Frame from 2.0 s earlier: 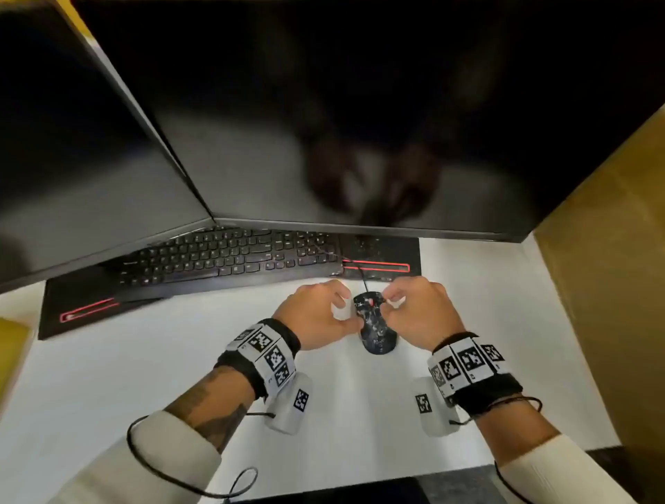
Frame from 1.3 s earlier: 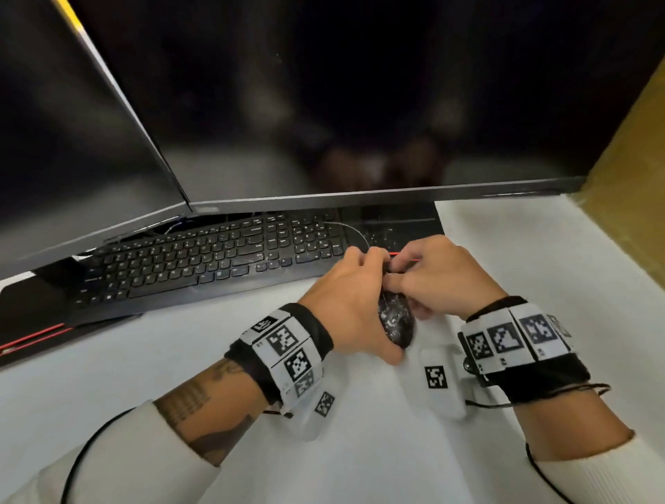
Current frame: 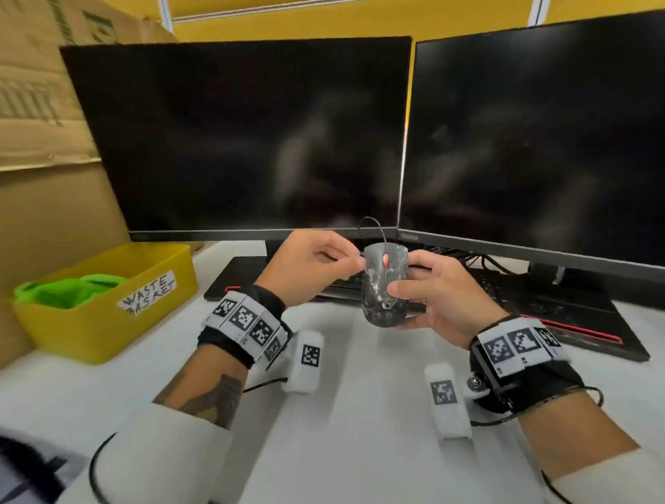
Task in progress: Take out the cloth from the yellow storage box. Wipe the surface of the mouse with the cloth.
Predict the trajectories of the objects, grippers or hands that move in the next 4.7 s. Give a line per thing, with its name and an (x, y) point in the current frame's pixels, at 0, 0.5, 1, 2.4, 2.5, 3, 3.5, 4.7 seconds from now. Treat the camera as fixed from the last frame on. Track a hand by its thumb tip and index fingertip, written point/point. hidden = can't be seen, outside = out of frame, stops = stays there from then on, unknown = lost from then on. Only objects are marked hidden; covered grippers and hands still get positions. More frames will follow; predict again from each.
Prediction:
black wired mouse with red wheel: (384, 285) (260, 286) (270, 290) (425, 263) (435, 260) (450, 263) (434, 262) (417, 275)
green cloth: (71, 291) (79, 279) (86, 270) (371, 290) (375, 291) (385, 293) (394, 288) (398, 311)
left hand: (361, 262)/(359, 258) (121, 245)/(111, 251) (118, 245)/(75, 241) (378, 249)/(359, 268) (379, 250)/(364, 263) (377, 242)/(384, 253) (366, 263)/(389, 238) (397, 254)/(393, 238)
right hand: (388, 291)/(385, 269) (268, 291)/(264, 272) (276, 295)/(274, 276) (438, 267)/(419, 244) (450, 261)/(421, 241) (464, 255)/(430, 239) (443, 256)/(435, 232) (428, 266)/(408, 252)

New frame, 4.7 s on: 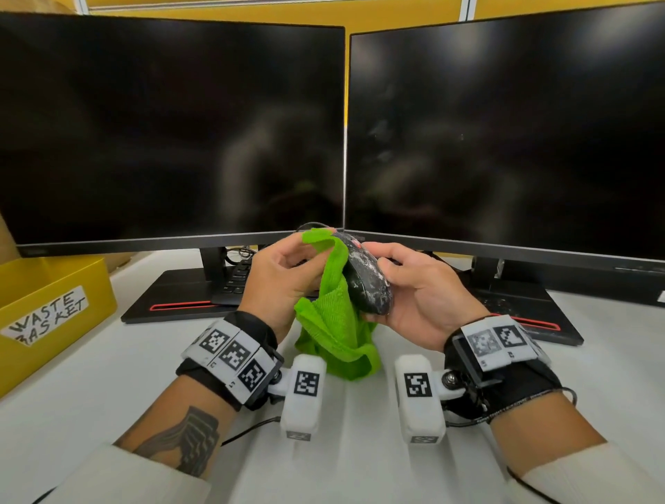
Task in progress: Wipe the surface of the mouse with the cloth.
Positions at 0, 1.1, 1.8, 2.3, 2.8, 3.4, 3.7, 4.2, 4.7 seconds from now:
black wired mouse with red wheel: (365, 275) (362, 270) (358, 271) (350, 271) (362, 251) (356, 262) (356, 258) (354, 260) (355, 267)
green cloth: (335, 314) (337, 316) (334, 319) (310, 297) (323, 295) (333, 303) (336, 296) (335, 304) (332, 308)
left hand: (340, 253)/(336, 237) (347, 257)/(337, 235) (343, 256)/(326, 242) (291, 243)/(301, 235) (310, 253)/(316, 266) (342, 259)/(329, 231) (326, 242)/(327, 235) (339, 260)/(326, 237) (333, 268)/(326, 242)
right hand: (375, 265)/(354, 252) (372, 257)/(356, 245) (370, 262)/(351, 247) (366, 265)/(352, 243) (376, 250)/(365, 224) (365, 257)/(365, 233) (352, 264)/(352, 242) (356, 270)/(352, 244) (364, 270)/(357, 243)

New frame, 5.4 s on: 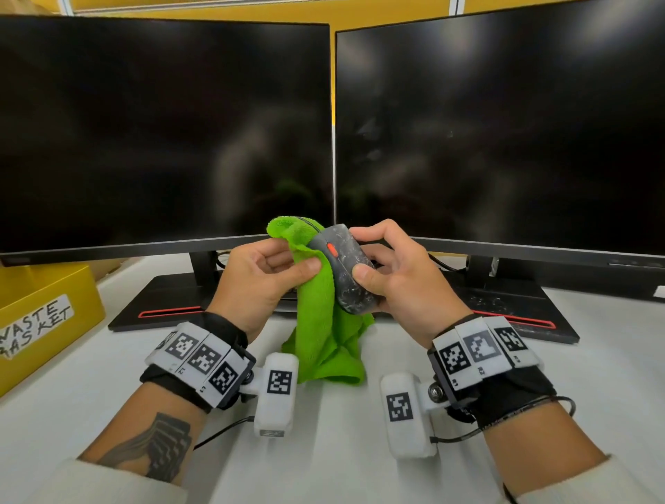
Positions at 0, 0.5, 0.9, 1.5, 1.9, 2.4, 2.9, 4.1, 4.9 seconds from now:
black wired mouse with red wheel: (344, 268) (346, 271) (346, 270) (346, 265) (347, 267) (343, 256) (349, 257) (346, 248) (348, 238)
green cloth: (322, 312) (324, 309) (323, 308) (323, 310) (322, 310) (327, 304) (330, 303) (331, 304) (334, 298)
left hand: (319, 264)/(317, 244) (305, 252)/(310, 240) (310, 251)/(309, 241) (333, 280)/(318, 241) (328, 271)/(316, 236) (325, 254)/(316, 232) (347, 280)/(324, 228) (363, 295)/(326, 224) (354, 268)/(325, 219)
right hand: (354, 271)/(348, 243) (350, 275)/(344, 249) (344, 280)/(340, 255) (350, 271)/(344, 245) (355, 266)/(351, 240) (348, 266)/(344, 240) (357, 258)/(354, 232) (354, 251)/(352, 227) (354, 245)/(354, 223)

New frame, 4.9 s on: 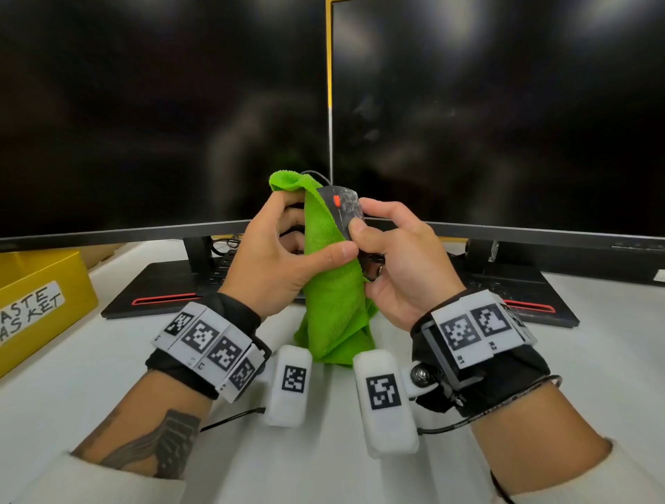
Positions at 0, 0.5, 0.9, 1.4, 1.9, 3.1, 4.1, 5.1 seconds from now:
black wired mouse with red wheel: (345, 220) (351, 218) (352, 225) (350, 223) (340, 230) (319, 220) (332, 247) (331, 265)
green cloth: (331, 283) (331, 284) (332, 287) (336, 293) (342, 316) (381, 285) (375, 272) (379, 294)
left hand: (352, 251)/(322, 201) (355, 266)/(329, 204) (340, 275)/(320, 212) (311, 197)/(312, 203) (312, 198)/(352, 223) (291, 197)/(329, 201) (323, 208)/(345, 233) (329, 227)/(326, 272)
right hand: (352, 228)/(351, 205) (357, 224)/(358, 201) (363, 218)/(366, 199) (367, 221)/(368, 194) (355, 222)/(360, 209) (414, 217)/(404, 216) (377, 223)/(369, 200) (354, 243)/(359, 229)

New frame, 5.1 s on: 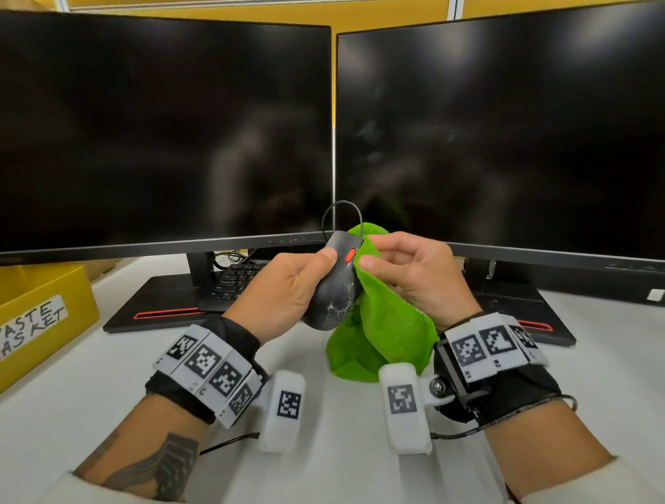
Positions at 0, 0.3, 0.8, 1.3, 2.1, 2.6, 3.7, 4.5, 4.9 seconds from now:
black wired mouse with red wheel: (334, 283) (339, 290) (339, 291) (338, 286) (324, 258) (334, 281) (324, 263) (332, 285) (314, 257)
green cloth: (380, 312) (389, 309) (389, 310) (384, 314) (358, 312) (361, 312) (351, 317) (358, 318) (359, 288)
left hand: (332, 246)/(329, 289) (342, 252)/(335, 295) (343, 253)/(338, 296) (338, 251)/(331, 295) (318, 228)/(315, 275) (334, 246)/(330, 290) (321, 231)/(344, 267) (339, 248)/(354, 290) (304, 228)/(325, 247)
right hand: (357, 262)/(361, 248) (374, 245)/(373, 259) (369, 243)/(373, 263) (363, 252)/(349, 243) (363, 255)/(351, 221) (362, 243)/(353, 253) (337, 280)/(342, 232) (373, 243)/(365, 252) (394, 231)/(364, 230)

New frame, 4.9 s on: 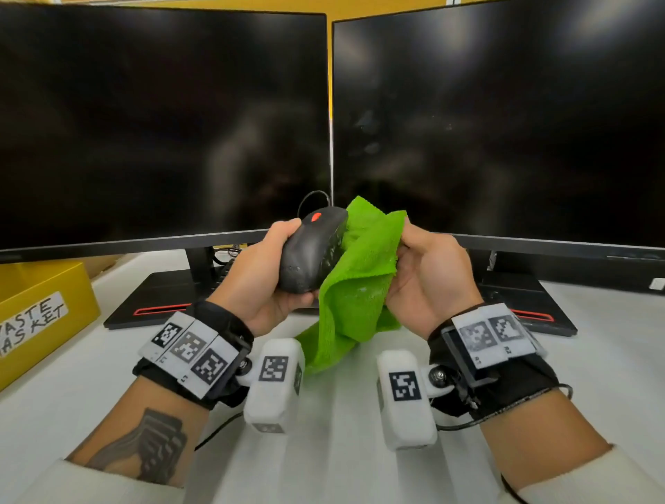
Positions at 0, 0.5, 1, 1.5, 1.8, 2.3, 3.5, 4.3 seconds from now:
black wired mouse with red wheel: (312, 249) (315, 257) (312, 257) (310, 254) (310, 261) (307, 246) (325, 247) (323, 250)
green cloth: (359, 281) (350, 307) (346, 313) (337, 325) (346, 314) (359, 293) (345, 309) (345, 318)
left hand: (302, 220)/(323, 239) (317, 224)/(339, 257) (313, 224)/(338, 257) (314, 224)/(337, 249) (315, 225)/(339, 252) (301, 219)/(320, 238) (320, 223)/(343, 259) (314, 228)/(338, 264)
right hand: (393, 222)/(363, 222) (343, 237)/(348, 238) (348, 235)/(338, 251) (316, 279)/(336, 256) (335, 237)/(342, 259) (389, 215)/(358, 228) (331, 275)/(343, 223) (345, 270)/(348, 224)

